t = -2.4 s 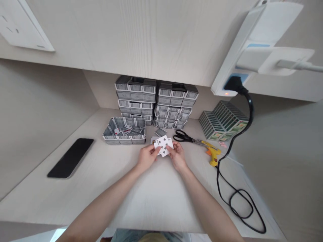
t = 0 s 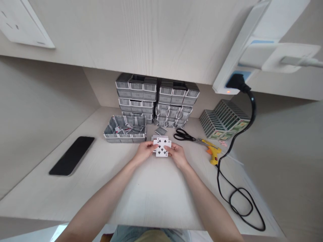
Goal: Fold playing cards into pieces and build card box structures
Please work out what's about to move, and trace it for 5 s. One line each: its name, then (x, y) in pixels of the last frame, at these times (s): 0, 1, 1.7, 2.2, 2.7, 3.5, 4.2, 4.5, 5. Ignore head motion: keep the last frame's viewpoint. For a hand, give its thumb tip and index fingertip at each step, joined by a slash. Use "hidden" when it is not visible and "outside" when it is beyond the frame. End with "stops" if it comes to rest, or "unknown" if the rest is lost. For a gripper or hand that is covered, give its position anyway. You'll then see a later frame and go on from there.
pair of playing cards with seven of spades: (162, 147) (162, 147) (163, 147) (165, 147) (164, 147) (163, 149) (162, 152) stops
left hand: (160, 145)/(158, 148) (160, 146)/(159, 148) (159, 145)/(158, 149) (161, 147)/(162, 148) (163, 148)/(162, 150) (163, 149)/(158, 152) (160, 151)/(159, 151) (161, 152)/(157, 153) (161, 149)/(156, 153)
right hand: (166, 148)/(164, 144) (166, 148)/(165, 144) (166, 147)/(166, 144) (168, 147)/(168, 145) (167, 147)/(167, 147) (166, 150)/(167, 148) stops

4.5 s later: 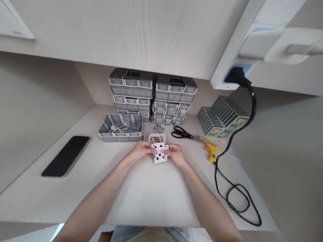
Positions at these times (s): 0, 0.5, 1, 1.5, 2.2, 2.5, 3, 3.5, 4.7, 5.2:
pair of playing cards with seven of spades: (160, 153) (160, 151) (160, 150) (160, 148) (161, 147) (162, 146) (164, 144) (165, 145) (161, 147) (161, 147)
left hand: (158, 151)/(155, 152) (158, 148)/(153, 152) (157, 144)/(154, 150) (157, 144)/(155, 152) (157, 144)/(155, 153) (159, 146)/(156, 153) (161, 149)/(156, 156) (163, 150)/(162, 156) (158, 146)/(156, 150) (159, 147)/(155, 152)
right hand: (162, 152)/(162, 150) (162, 150)/(162, 148) (162, 150)/(162, 148) (163, 149)/(163, 147) (164, 147)/(165, 146) (165, 147)/(166, 146) (166, 145)/(167, 143) (167, 146)/(166, 144) (164, 147)/(163, 145) (163, 148)/(164, 146)

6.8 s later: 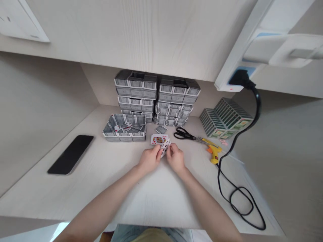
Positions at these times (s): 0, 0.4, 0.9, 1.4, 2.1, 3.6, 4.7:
pair of playing cards with seven of spades: (165, 148) (164, 147) (166, 151) (166, 150) (165, 147) (164, 148) (158, 155)
right hand: (168, 148)/(167, 147) (169, 147)/(167, 142) (169, 148)/(168, 147) (171, 147)/(169, 145) (169, 147)/(166, 146) (174, 142)/(164, 143) (160, 152)/(161, 163)

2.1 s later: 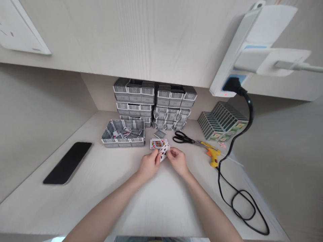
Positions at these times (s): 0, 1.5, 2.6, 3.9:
pair of playing cards with seven of spades: (164, 151) (164, 152) (158, 160) (164, 151)
left hand: (161, 156)/(159, 159) (164, 153)/(161, 156) (163, 153)/(162, 152) (160, 150)/(158, 143)
right hand: (168, 151)/(165, 151) (173, 146)/(163, 148) (159, 157)/(161, 168) (166, 150)/(164, 151)

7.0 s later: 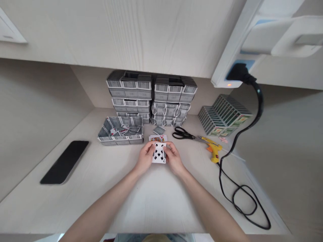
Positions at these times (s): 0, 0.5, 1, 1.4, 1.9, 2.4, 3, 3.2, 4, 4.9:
pair of playing cards with seven of spades: (159, 153) (159, 155) (158, 156) (159, 159) (155, 156) (156, 159) (156, 159) (157, 160) (157, 158) (159, 153)
left hand: (156, 146)/(158, 145) (155, 148)/(158, 148) (154, 149)/(158, 151) (157, 150)/(160, 150) (156, 145)/(157, 149) (159, 148)/(157, 152) (158, 147)/(155, 153) (159, 149)/(156, 154) (157, 149)/(155, 153) (159, 150)/(158, 151)
right hand: (165, 148)/(164, 146) (164, 149)/(164, 148) (166, 146)/(162, 147) (163, 148)/(161, 155) (161, 151)/(158, 155) (159, 152)/(157, 156) (160, 152)/(158, 158) (159, 151)/(159, 160) (161, 151)/(161, 154) (163, 151)/(163, 151)

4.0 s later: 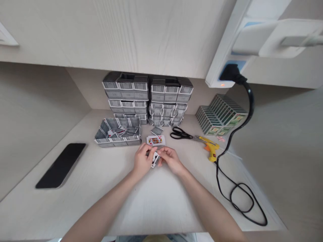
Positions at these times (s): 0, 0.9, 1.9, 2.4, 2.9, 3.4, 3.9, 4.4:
pair of playing cards with seven of spades: (155, 159) (157, 154) (158, 152) (160, 152) (158, 149) (157, 144) (155, 150) (156, 146)
left hand: (155, 149)/(153, 154) (156, 150)/(156, 152) (157, 152)/(157, 154) (158, 153)/(159, 153) (156, 151)/(158, 151) (158, 150)/(154, 141) (156, 150)/(153, 150) (154, 145)/(154, 144)
right hand: (158, 152)/(159, 154) (160, 151)/(160, 152) (161, 153)/(159, 153) (164, 150)/(163, 152) (163, 151)/(160, 152) (164, 147)/(166, 148) (162, 149)/(162, 144) (162, 149)/(163, 147)

